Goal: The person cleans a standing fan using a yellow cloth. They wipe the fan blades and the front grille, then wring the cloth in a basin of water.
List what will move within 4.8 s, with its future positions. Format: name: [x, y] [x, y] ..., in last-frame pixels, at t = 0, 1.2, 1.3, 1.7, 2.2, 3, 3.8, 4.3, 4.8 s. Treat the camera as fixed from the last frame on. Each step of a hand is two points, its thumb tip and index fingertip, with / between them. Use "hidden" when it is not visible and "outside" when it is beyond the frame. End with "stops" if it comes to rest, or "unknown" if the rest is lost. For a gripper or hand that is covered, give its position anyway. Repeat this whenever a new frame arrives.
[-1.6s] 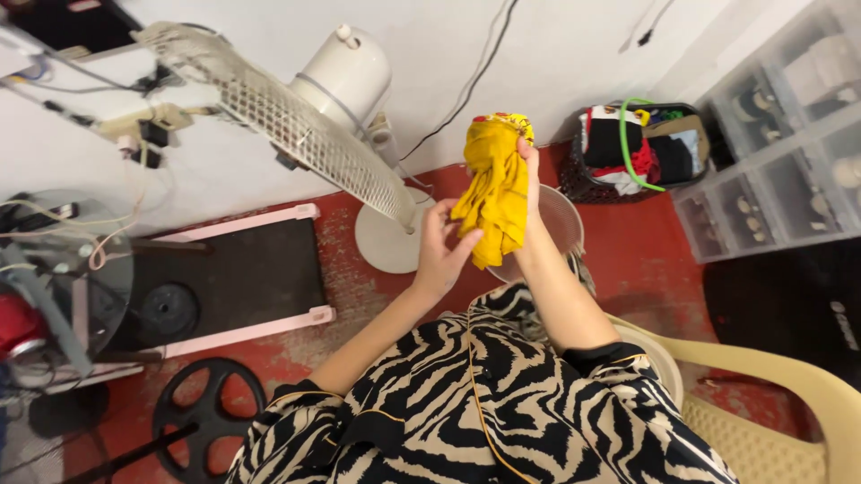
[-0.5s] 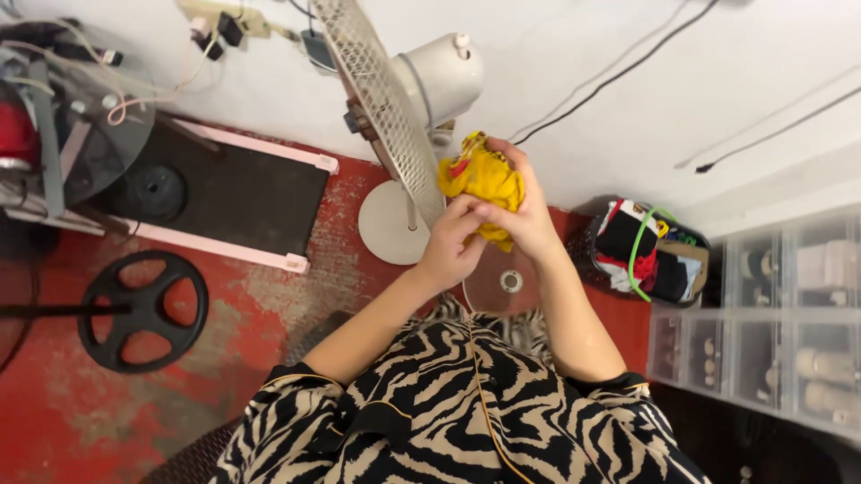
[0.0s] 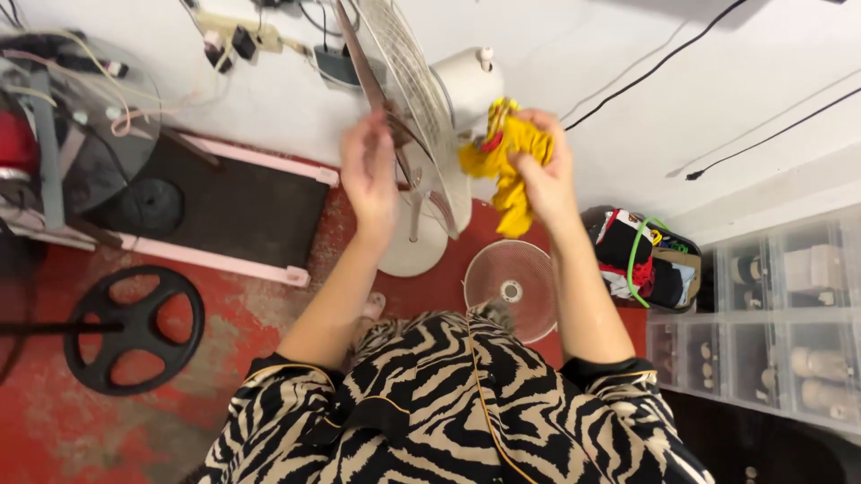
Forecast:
yellow cloth: [509, 159] [405, 78] [408, 89] [428, 130] [451, 171] [423, 52] [393, 111] [416, 140] [414, 147]
left hand: [390, 142]/[391, 128] [415, 131]/[378, 54] [411, 130]/[376, 52] [406, 134]/[377, 51] [402, 118]/[366, 43] [421, 148]/[383, 91] [358, 108]/[332, 52] [305, 97]/[314, 120] [340, 141]/[322, 115]
right hand: [513, 158]/[517, 117] [428, 94]/[388, 63] [431, 107]/[391, 76] [450, 147]/[412, 116] [463, 174]/[441, 154] [419, 38]/outside [391, 113]/[371, 86] [411, 129]/[389, 111] [413, 139]/[386, 118]

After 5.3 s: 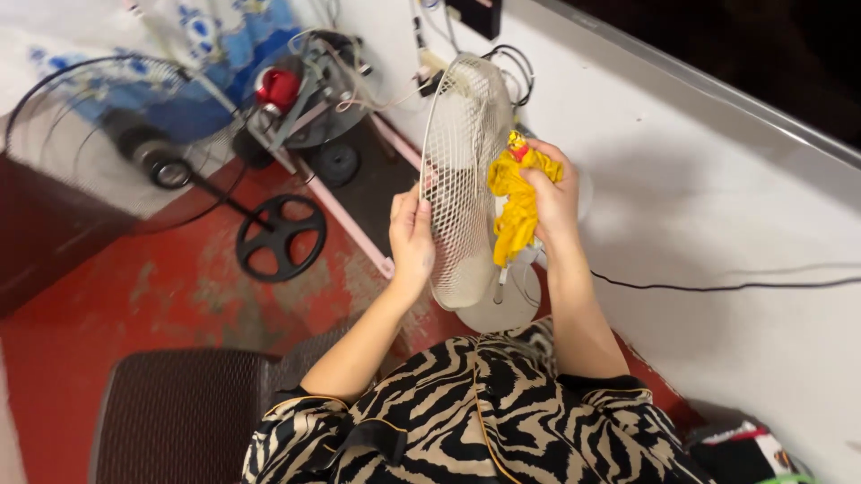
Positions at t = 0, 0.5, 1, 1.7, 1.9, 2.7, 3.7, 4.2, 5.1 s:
yellow cloth: [517, 192] [477, 169] [466, 163] [463, 200] [474, 221] [451, 168] [481, 120] [436, 157] [465, 161]
left hand: [426, 203]/[427, 181] [395, 203]/[393, 185] [390, 205]/[389, 190] [387, 206]/[386, 191] [387, 206]/[386, 193] [390, 203]/[394, 193] [388, 205]/[390, 195] stops
right hand: [524, 172]/[527, 144] [477, 130]/[487, 96] [461, 168]/[463, 131] [460, 210]/[457, 183] [479, 200]/[477, 178] [445, 162]/[444, 132] [476, 83]/[493, 56] [426, 148]/[431, 124] [462, 107]/[467, 99]

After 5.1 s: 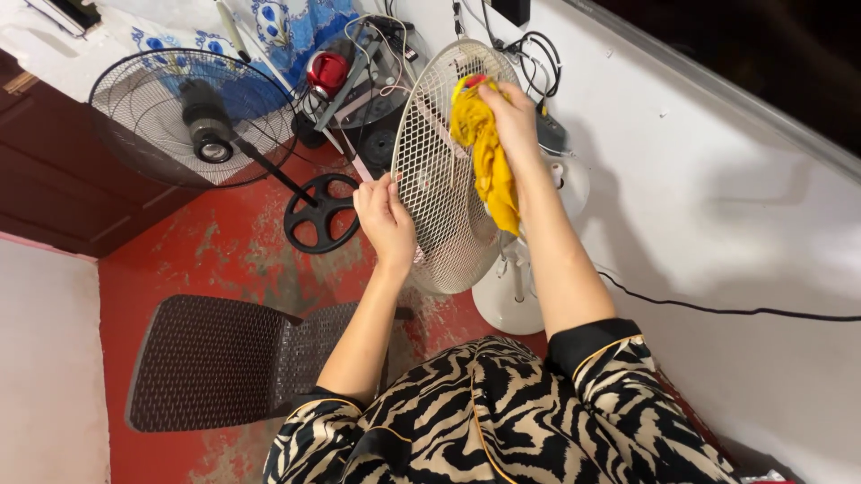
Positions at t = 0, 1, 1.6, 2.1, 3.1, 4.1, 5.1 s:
yellow cloth: [483, 145] [475, 162] [487, 179] [471, 142] [486, 172] [490, 219] [524, 180]
left hand: [391, 184]/[392, 175] [389, 185]/[389, 176] [390, 184]/[392, 175] [392, 183]/[394, 174] [397, 176]/[398, 167] [399, 171]/[399, 157] [496, 229]/[483, 220]
right hand: [483, 88]/[491, 80] [458, 131]/[459, 109] [471, 161]/[462, 146] [445, 125]/[452, 102] [494, 129]/[484, 110] [498, 175]/[490, 161] [558, 130]/[557, 106]

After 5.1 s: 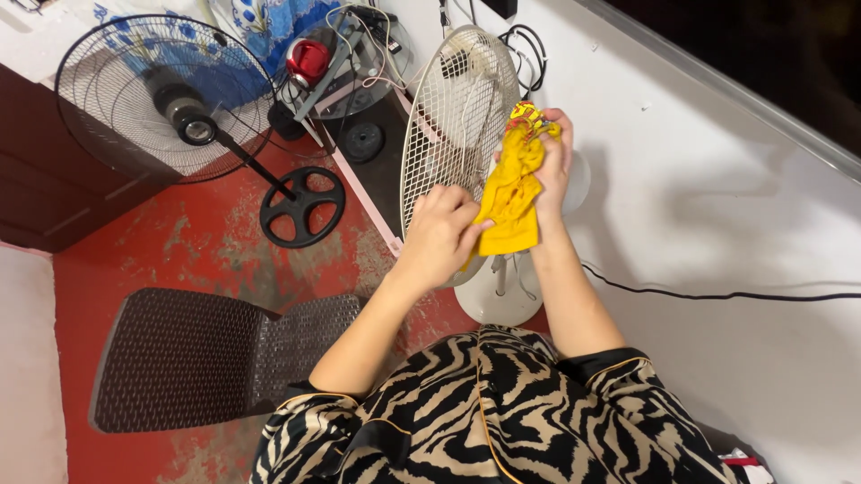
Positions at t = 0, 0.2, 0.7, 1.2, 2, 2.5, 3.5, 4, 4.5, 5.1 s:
yellow cloth: [515, 181] [504, 179] [477, 177] [485, 134] [474, 48] [458, 69] [466, 38] [467, 57] [445, 78] [502, 85]
left hand: [489, 229]/[477, 220] [481, 214]/[472, 206] [455, 202]/[454, 194] [444, 157]/[435, 138] [397, 136]/[396, 131] [396, 139]/[395, 135] [396, 136]/[395, 131] [395, 134]/[393, 132] [391, 133]/[389, 130] [388, 133]/[388, 129]
right hand: [547, 134]/[546, 111] [523, 142]/[532, 117] [464, 220]/[466, 169] [472, 147]/[481, 116] [459, 77]/[476, 38] [452, 109]/[451, 74] [456, 50]/[477, 19] [462, 90]/[470, 48] [445, 105]/[451, 80] [492, 91]/[501, 72]

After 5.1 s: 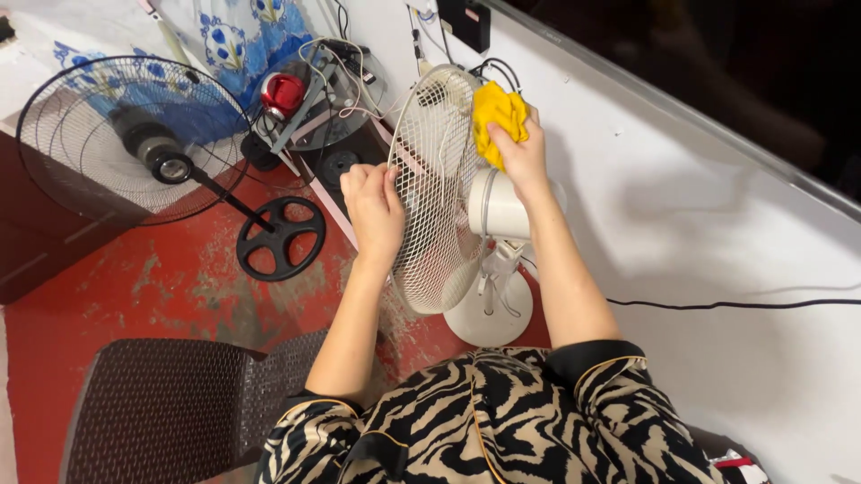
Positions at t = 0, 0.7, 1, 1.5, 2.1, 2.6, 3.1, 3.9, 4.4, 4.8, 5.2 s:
yellow cloth: [496, 121] [456, 140] [452, 155] [489, 156] [449, 114] [432, 150] [480, 134] [449, 193] [483, 120] [463, 133] [448, 137]
left hand: [391, 169]/[390, 165] [393, 169]/[389, 166] [390, 170]/[388, 167] [390, 167]/[387, 165] [392, 168]/[388, 167] [387, 167]/[385, 166] [383, 172]/[382, 170] [381, 175]/[379, 173] [391, 171]/[378, 149] [393, 161]/[392, 158] [397, 160]/[397, 156]
right hand: [488, 127]/[495, 108] [454, 171]/[455, 139] [450, 188]/[448, 160] [485, 171]/[487, 145] [452, 144]/[447, 116] [439, 175]/[431, 160] [479, 141]/[483, 119] [436, 209]/[445, 191] [475, 128]/[489, 102] [457, 150]/[463, 122] [451, 154]/[441, 149]

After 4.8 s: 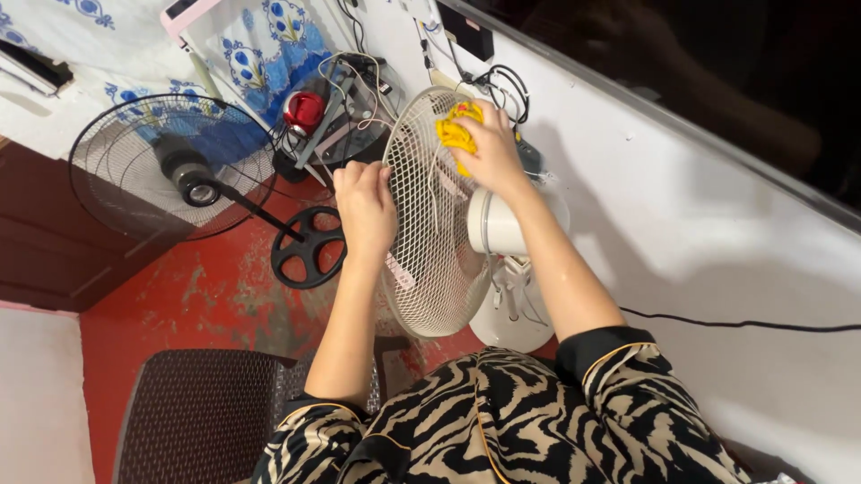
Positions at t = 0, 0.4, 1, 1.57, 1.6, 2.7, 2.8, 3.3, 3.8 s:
yellow cloth: [459, 132] [439, 140] [449, 178] [586, 172] [593, 176] outside outside outside outside
left hand: [384, 169]/[383, 166] [387, 168]/[387, 164] [388, 166]/[391, 156] [405, 179]/[388, 166] [409, 182]/[391, 166] outside outside outside outside
right hand: [454, 150]/[458, 121] [444, 157]/[433, 152] [456, 204]/[442, 193] [629, 175]/[607, 123] [635, 179]/[614, 127] outside outside outside outside

